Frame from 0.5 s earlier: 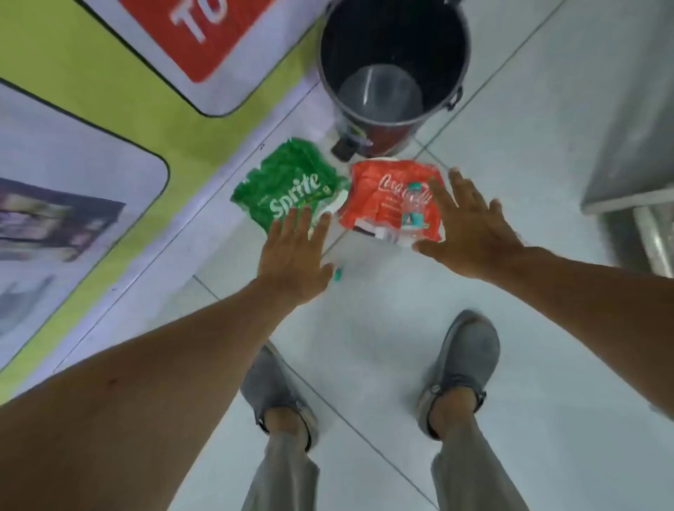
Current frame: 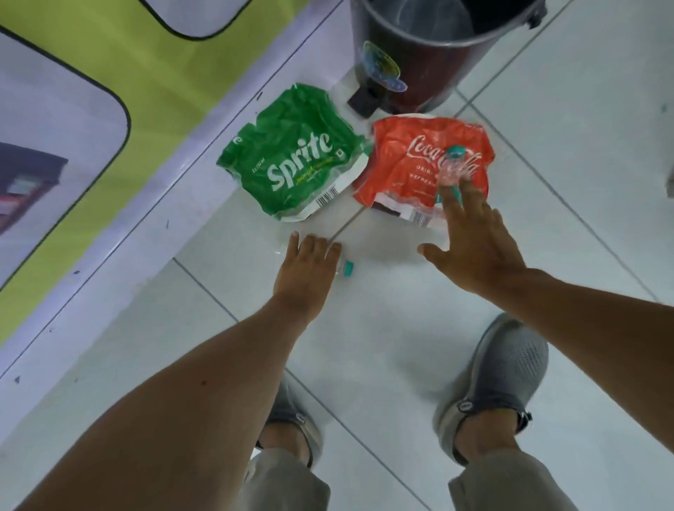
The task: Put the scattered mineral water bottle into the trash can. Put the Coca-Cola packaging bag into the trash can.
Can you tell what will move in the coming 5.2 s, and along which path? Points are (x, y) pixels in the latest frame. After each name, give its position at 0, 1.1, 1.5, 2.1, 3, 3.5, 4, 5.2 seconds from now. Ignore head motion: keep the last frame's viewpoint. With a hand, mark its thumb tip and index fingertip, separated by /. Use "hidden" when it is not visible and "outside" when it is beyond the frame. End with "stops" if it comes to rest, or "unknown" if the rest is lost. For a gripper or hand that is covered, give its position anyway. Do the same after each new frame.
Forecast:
clear water bottle with teal cap: (453, 179) (469, 156) (445, 60) (405, 0) (405, 0) (405, 0) (405, 0) hidden
clear water bottle with teal cap: (314, 262) (326, 167) (306, 145) (307, 147) (386, 47) (386, 47) (386, 47) hidden
red Coca-Cola packaging bag: (424, 169) (424, 169) (424, 169) (424, 169) (424, 169) (424, 169) (431, 177) outside
left hand: (313, 278)/(332, 240) (355, 184)/(373, 113) (332, 140)/(349, 59) (351, 125)/(364, 32) (460, 47)/outside (422, 172)/(430, 127) (423, 194)/(438, 152) outside
right hand: (419, 244)/(448, 181) (501, 166)/(526, 93) (516, 13)/outside (516, 71)/outside (532, 199)/(555, 107) (459, 231)/(468, 176) (467, 229)/(456, 203) outside

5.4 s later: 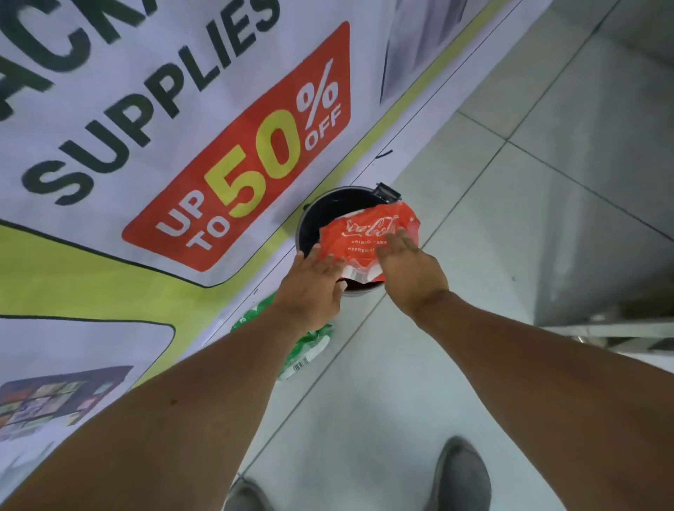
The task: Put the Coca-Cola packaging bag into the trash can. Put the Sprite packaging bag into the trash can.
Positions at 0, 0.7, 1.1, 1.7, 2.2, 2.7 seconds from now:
red Coca-Cola packaging bag: (368, 241) (342, 257) stops
green Sprite packaging bag: (286, 336) (286, 336) (286, 336) (278, 337) (270, 337) (328, 237)
left hand: (342, 283)/(341, 259) (296, 304)/(302, 275) (276, 367)/(271, 339) (273, 366)/(280, 340) (256, 379)/(272, 343) (322, 264)/(324, 243)
right hand: (399, 269)/(386, 249) (361, 288)/(356, 263) (318, 362)/(309, 337) (321, 346)/(307, 339) (334, 358)/(314, 346) (352, 295)/(359, 255)

